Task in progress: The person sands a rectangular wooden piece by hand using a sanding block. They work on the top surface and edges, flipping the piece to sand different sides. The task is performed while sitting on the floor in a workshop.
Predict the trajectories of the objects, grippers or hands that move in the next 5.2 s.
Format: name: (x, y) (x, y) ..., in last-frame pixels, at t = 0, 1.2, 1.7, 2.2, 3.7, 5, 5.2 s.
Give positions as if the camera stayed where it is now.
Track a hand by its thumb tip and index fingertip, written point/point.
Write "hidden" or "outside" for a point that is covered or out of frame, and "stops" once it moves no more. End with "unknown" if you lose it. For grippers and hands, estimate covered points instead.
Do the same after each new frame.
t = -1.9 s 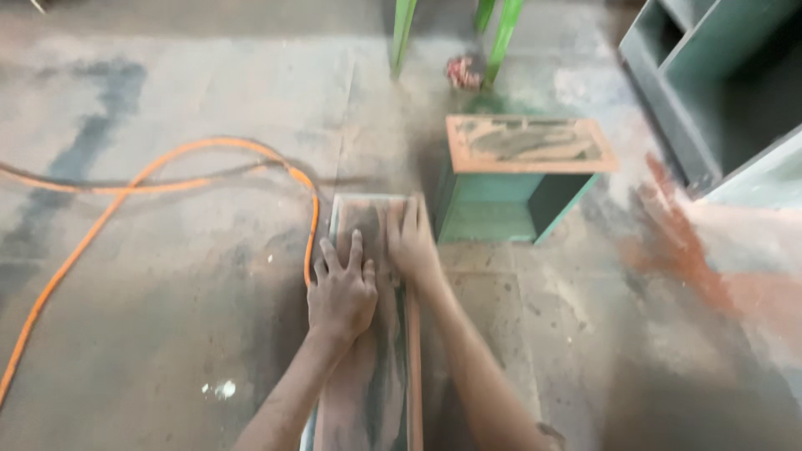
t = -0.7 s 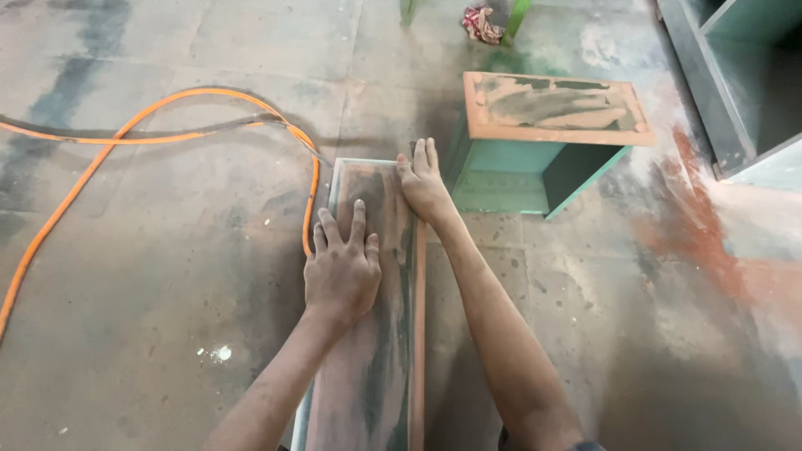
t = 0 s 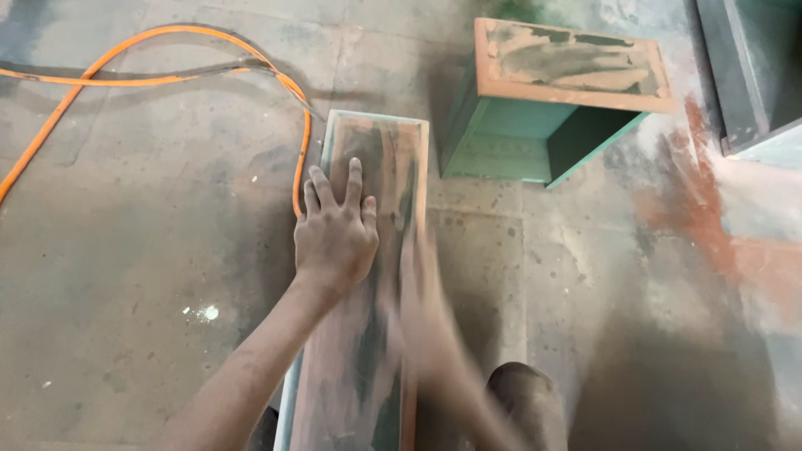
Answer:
left hand: (370, 203)/(351, 161) (368, 213)/(346, 169) (374, 212)/(352, 169) (370, 214)/(349, 171) stops
right hand: (388, 275)/(394, 230) (399, 269)/(403, 230) (390, 288)/(410, 247) (392, 267)/(420, 225) (427, 220)/(428, 207) (408, 164)/(421, 145) (421, 186)/(434, 168)

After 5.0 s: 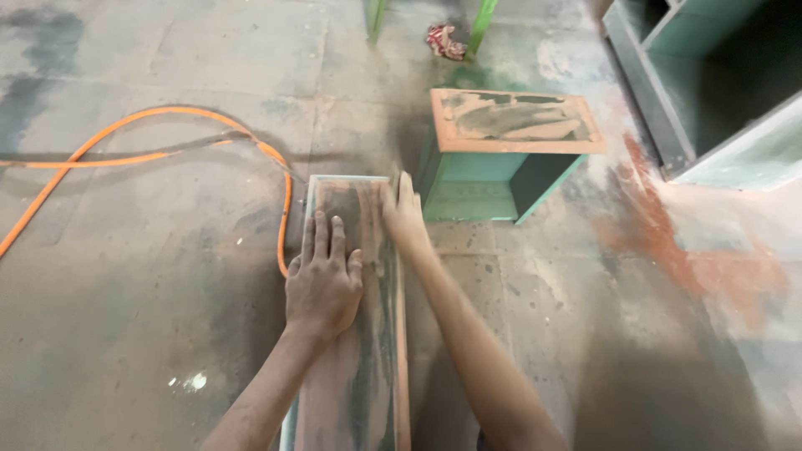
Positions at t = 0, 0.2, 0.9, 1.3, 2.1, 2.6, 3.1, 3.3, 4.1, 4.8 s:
green wooden drawer with long sanded front: (351, 323) (355, 316) (353, 318) (355, 324) (341, 346) (347, 337) (347, 348) (349, 343) (335, 339) (340, 369)
left hand: (356, 254)/(332, 217) (359, 250)/(334, 214) (358, 249)/(334, 213) (360, 249)/(337, 213) (342, 247)/(319, 212) (347, 241)/(323, 208) (346, 247)/(324, 214) (346, 250)/(324, 214) (354, 364)/(334, 319) outside/(337, 399)
right hand: (385, 201)/(396, 183) (398, 220)/(409, 203) (391, 170)/(402, 154) (380, 201)/(382, 179) (383, 379)/(385, 332) (384, 266)/(401, 233) (377, 282)/(368, 251) outside/(378, 406) (382, 301)/(381, 270) (381, 360)/(397, 304)

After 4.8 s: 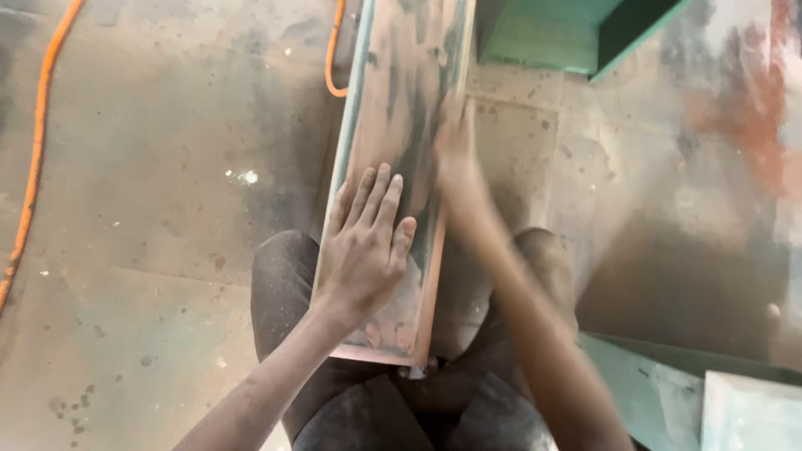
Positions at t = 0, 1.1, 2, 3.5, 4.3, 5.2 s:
green wooden drawer with long sanded front: (399, 144) (386, 135) (396, 149) (329, 198) (306, 100) (309, 84)
small folded sandpaper piece: hidden hidden hidden (320, 222) (295, 137) (227, 176)
left hand: (408, 220)/(391, 175) (414, 191)/(394, 143) (402, 115)/(409, 79) (301, 223)/(277, 203) (207, 83)/(187, 40) (145, 59)/(164, 94)
right hand: (435, 157)/(461, 109) (428, 87)/(430, 56) (428, 171)/(440, 130) (389, 253)/(332, 233) (358, 181)/(293, 133) (274, 223)/(234, 173)

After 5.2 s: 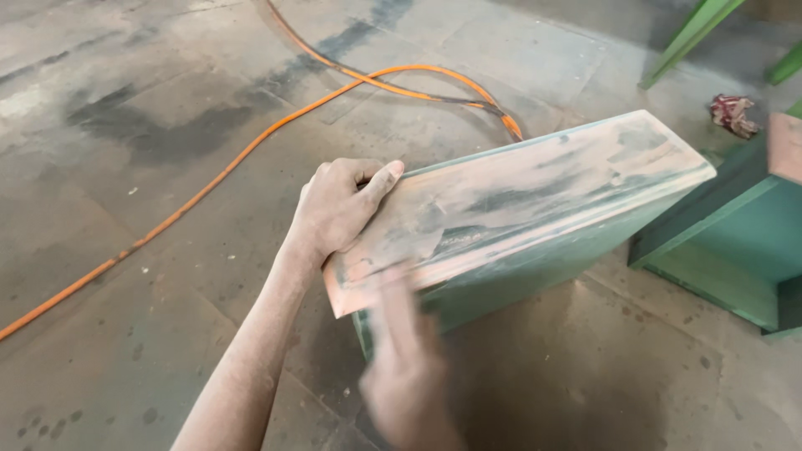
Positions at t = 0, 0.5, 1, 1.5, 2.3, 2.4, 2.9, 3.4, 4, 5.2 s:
small folded sandpaper piece: (393, 276) (373, 284) (458, 254) (451, 254) (449, 265) (387, 306) (447, 268) (447, 259) (345, 313) (347, 303)
left hand: (397, 166)/(382, 196) (394, 171)/(371, 208) (380, 165)/(386, 192) (378, 162)/(390, 183) (381, 163)/(385, 194) (384, 163)/(386, 193) (376, 167)/(377, 200) (381, 176)/(387, 185) (383, 172)/(385, 195) (385, 175)/(386, 187)
right hand: (407, 339)/(407, 274) (414, 344)/(398, 274) (440, 326)/(442, 255) (410, 332)/(417, 265) (441, 334)/(431, 271) (407, 347)/(384, 294) (439, 323)/(428, 274) (388, 311)/(423, 259) (330, 352)/(350, 296) (309, 348)/(332, 293)

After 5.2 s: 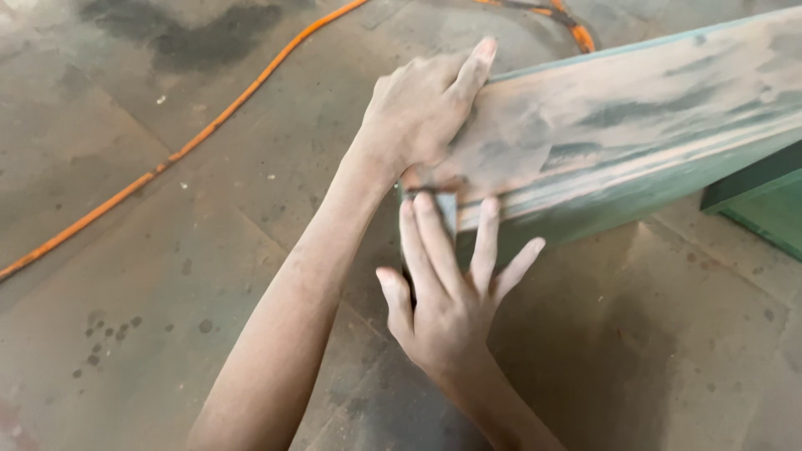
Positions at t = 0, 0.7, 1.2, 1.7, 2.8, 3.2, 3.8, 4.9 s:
green wooden drawer with long sanded front: (633, 132) (616, 137) (621, 136) (618, 133) (614, 136) (614, 136) (612, 138) (603, 136)
small folded sandpaper piece: (432, 212) (446, 184) (475, 180) (514, 200) (498, 211) (441, 238) (496, 222) (473, 215)
left hand: (487, 58)/(474, 83) (485, 54)/(480, 61) (478, 45)/(473, 83) (481, 44)/(476, 83) (478, 47)/(476, 72) (480, 47)/(475, 73) (478, 51)/(472, 74) (467, 53)/(461, 72)
right hand: (389, 258)/(413, 199) (435, 230)/(458, 171) (440, 242)/(462, 189) (467, 260)/(475, 213) (463, 283)/(456, 226) (445, 279)/(446, 238) (451, 270)/(453, 233) (453, 289)/(448, 234)

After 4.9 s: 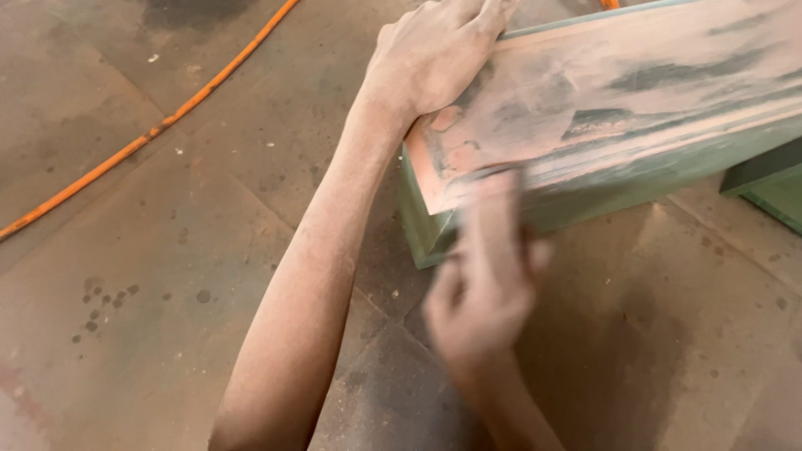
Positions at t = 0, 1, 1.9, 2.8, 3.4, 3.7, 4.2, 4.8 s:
green wooden drawer with long sanded front: (645, 98) (656, 96) (627, 77) (601, 81) (614, 98) (595, 101) (591, 141) (601, 157)
small folded sandpaper piece: (494, 183) (431, 200) (473, 124) (372, 123) (629, 79) (670, 65) (747, 73) (665, 148)
left hand: outside/(487, 23) outside/(501, 17) outside/(449, 10) outside (447, 8)/(425, 42) (447, 27)/(418, 54) (628, 37)/(579, 65) (628, 40)/(573, 69)
right hand: (467, 262)/(466, 203) (458, 261)/(461, 200) (461, 167)/(506, 104) (369, 200)/(387, 135) (539, 111)/(616, 72) (622, 117)/(668, 57) (647, 180)/(674, 135) (598, 199)/(617, 156)

